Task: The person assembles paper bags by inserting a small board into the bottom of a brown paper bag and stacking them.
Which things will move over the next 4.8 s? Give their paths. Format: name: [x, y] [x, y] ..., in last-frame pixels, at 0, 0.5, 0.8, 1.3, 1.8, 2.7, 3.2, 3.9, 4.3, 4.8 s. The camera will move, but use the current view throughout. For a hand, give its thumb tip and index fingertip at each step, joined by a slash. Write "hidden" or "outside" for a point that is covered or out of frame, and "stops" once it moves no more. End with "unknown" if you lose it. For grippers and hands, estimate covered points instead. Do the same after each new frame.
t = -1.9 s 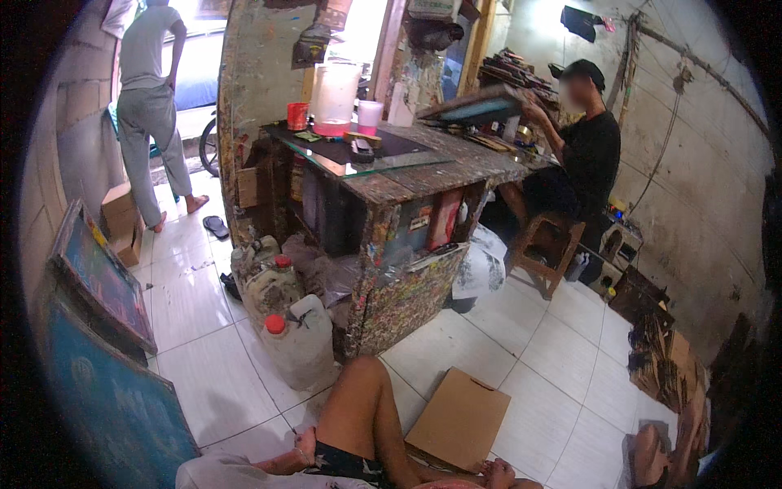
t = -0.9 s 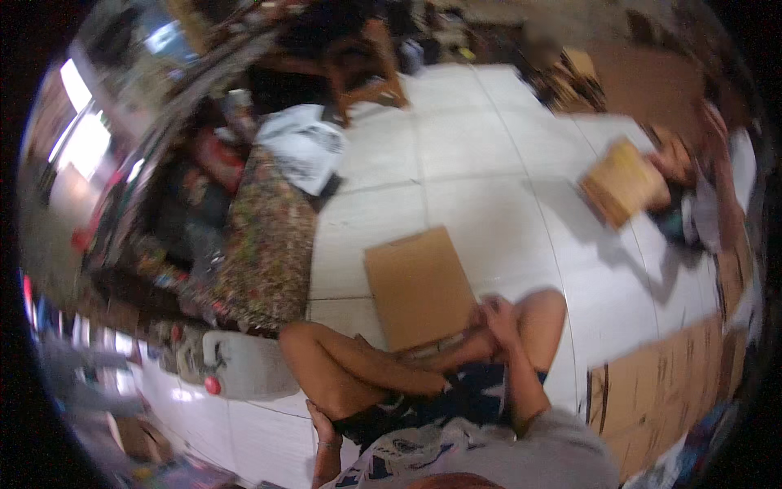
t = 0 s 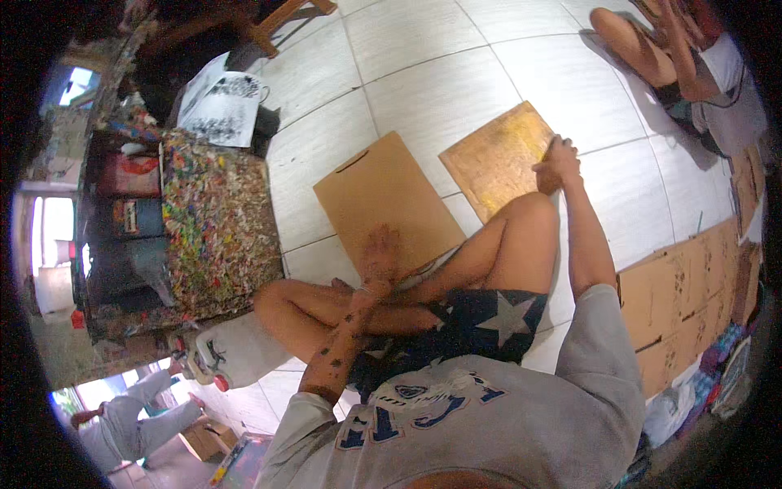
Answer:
wooden board with yellow stain: [499, 159] [520, 170] [533, 169] [549, 162] [584, 193] [517, 259] [509, 256] [512, 248] [508, 247] [470, 232]
brown paper bag: [386, 208] [391, 209] [393, 209] [366, 179] [381, 172] [383, 237] [378, 230] [377, 231] [371, 233] [410, 196]
left hand: [408, 269]/[396, 232] [353, 181]/[343, 165] [360, 170]/[349, 161] [349, 232]/[339, 219] [388, 231]/[393, 208] [433, 249]/[437, 234] [418, 239]/[419, 231] [413, 242]/[415, 229] [414, 244]/[415, 230] [411, 250]/[412, 232]
right hand: [537, 169]/[558, 141] [551, 181]/[585, 157] [560, 190]/[595, 176] [588, 169]/[599, 176] [662, 229]/[662, 208] [579, 252]/[579, 230] [573, 258]/[575, 234] [584, 251]/[587, 228] [576, 251]/[579, 228] [459, 275]/[457, 262]

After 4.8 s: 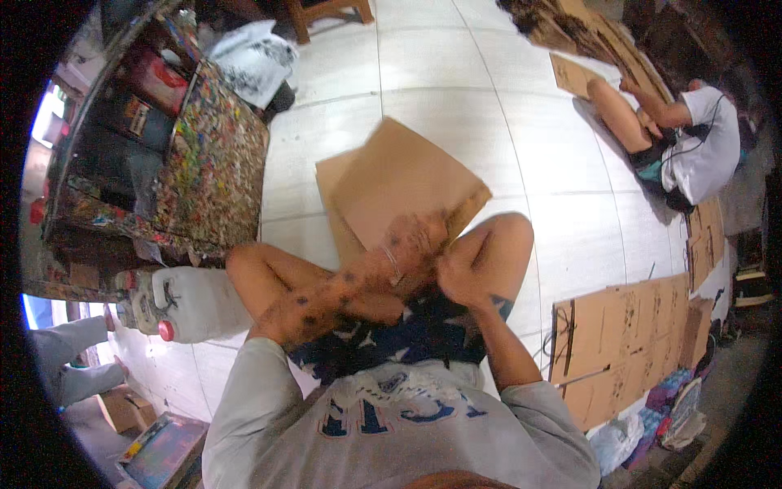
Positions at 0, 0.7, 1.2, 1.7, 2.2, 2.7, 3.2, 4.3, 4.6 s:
brown paper bag: [406, 189] outside hidden hidden hidden hidden hidden hidden hidden
brown paper bag: [336, 202] [336, 202] [336, 202] [362, 203] [363, 181] [382, 201] [363, 204] [354, 203] [357, 207]
left hand: [393, 240]/[397, 224] [414, 354]/[419, 319] [372, 291]/[373, 276] [372, 251]/[377, 235] [378, 228]/[373, 232] [336, 195]/[342, 189] [392, 257]/[366, 234] [365, 243]/[359, 241] [373, 250]/[366, 250]
right hand: [437, 267]/[434, 257] [284, 27]/[284, 21] outside [452, 216]/[452, 214] [435, 207]/[438, 202] [416, 221]/[419, 219] [403, 242]/[405, 237] [382, 266]/[382, 257] [384, 259]/[386, 252]

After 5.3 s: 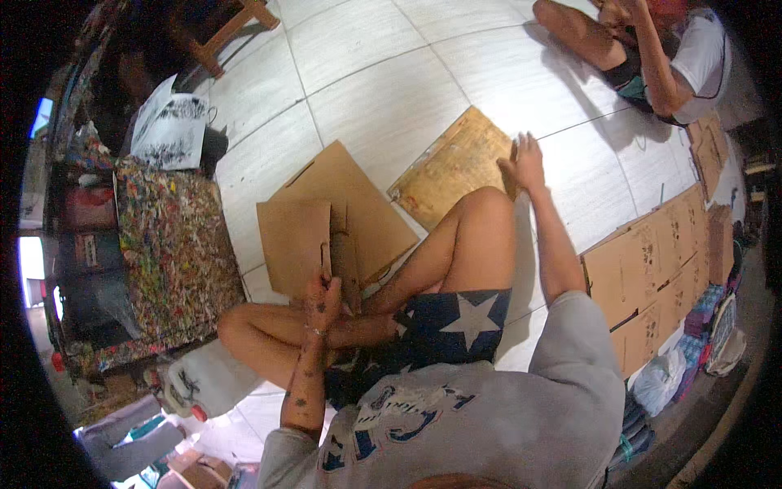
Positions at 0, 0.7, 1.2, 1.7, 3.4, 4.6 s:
worn brown wooden board: [455, 169] [517, 91] [446, 246] [404, 224] hidden hidden
left hand: [338, 282]/[329, 286] [319, 263]/[317, 260] [337, 254]/[338, 257] [347, 258]/[346, 257] [363, 380]/[371, 364] [358, 268]/[337, 243]
right hand: [504, 160]/[522, 139] [574, 96]/[574, 94] [537, 217]/[529, 193] [489, 202]/[485, 178] unknown

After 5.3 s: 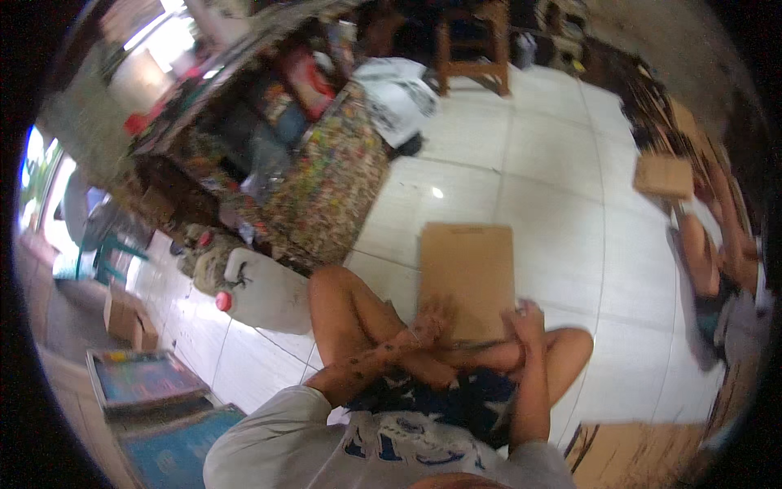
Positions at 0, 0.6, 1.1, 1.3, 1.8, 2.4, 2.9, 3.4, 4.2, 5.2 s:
wooden board with yellow stain: hidden hidden hidden hidden hidden [589, 298] [589, 298] [589, 298] [589, 298] [626, 282]
brown paper bag: [466, 279] [474, 276] [491, 300] [483, 264] [458, 272] [448, 280] [435, 288] [481, 257] [480, 274] [477, 254]
left hand: [453, 325]/[460, 297] [477, 334]/[489, 306] [434, 337]/[455, 314] [415, 264]/[416, 242] [481, 315]/[485, 302] [476, 302]/[474, 301] [492, 331]/[504, 323] [469, 294]/[466, 282] [469, 285]/[467, 279] [479, 287]/[471, 285]
right hand: [505, 312]/[520, 300] [533, 299]/[529, 300] [543, 298]/[540, 291] [524, 304]/[520, 296] [450, 354]/[451, 324] [471, 333]/[474, 319] [489, 321]/[483, 313] [503, 306]/[503, 297] [503, 301]/[506, 301] [657, 304]/[657, 303]

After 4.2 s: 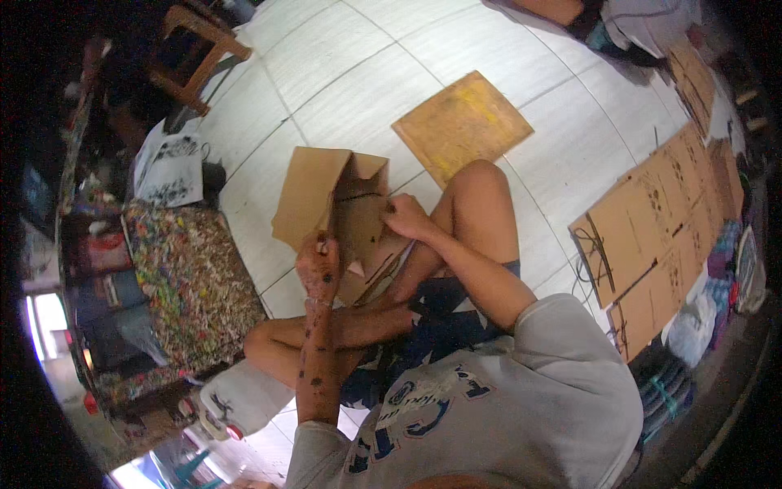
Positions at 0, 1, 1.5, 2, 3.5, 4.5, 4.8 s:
wooden board with yellow stain: [463, 127] [477, 82] [479, 207] [450, 200] hidden hidden hidden
brown paper bag: [336, 218] [320, 206] [331, 219] [332, 247] [328, 215] [60, 204] [60, 204]
left hand: [333, 238]/[329, 234] [341, 231]/[336, 235] [360, 230]/[360, 231] [390, 266]/[386, 259] [397, 306]/[386, 280] [318, 335]/[314, 326] [280, 368]/[276, 365]
right hand: [381, 212]/[386, 207] [527, 72]/[528, 70] [565, 174]/[550, 153] [527, 181]/[515, 165] [420, 199]/[418, 197] [83, 249]/[84, 240] [306, 196]/[310, 198]

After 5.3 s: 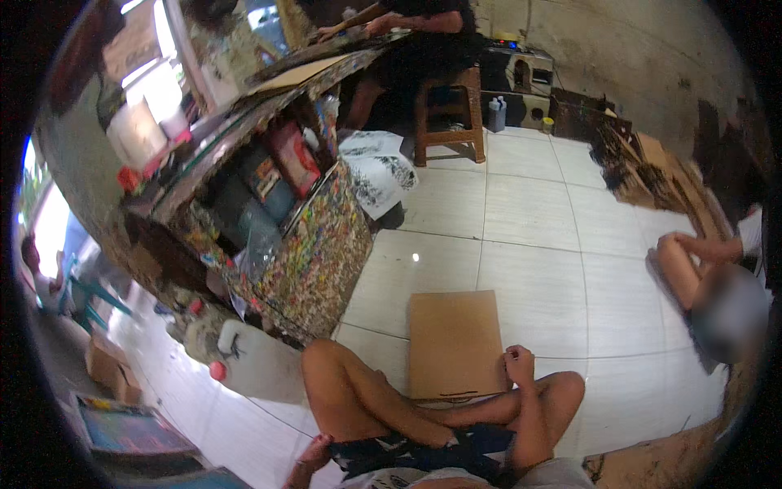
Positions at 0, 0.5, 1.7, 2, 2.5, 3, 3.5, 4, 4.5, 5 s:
left hand: [329, 435]/[339, 435] [326, 427]/[333, 429] [326, 431]/[331, 434] [326, 432]/[332, 434] [329, 432]/[333, 435] [328, 432]/[333, 435] [328, 432]/[333, 436] [331, 430]/[335, 433] [338, 424]/[334, 429] [459, 367]/[463, 354]
right hand: [509, 353]/[510, 350] [501, 358]/[505, 354] [501, 361]/[504, 355] [501, 361]/[505, 356] [501, 360]/[505, 356] [500, 360]/[505, 356] [500, 361]/[505, 357] [501, 361]/[506, 357] [502, 362]/[512, 358] [519, 352]/[527, 340]

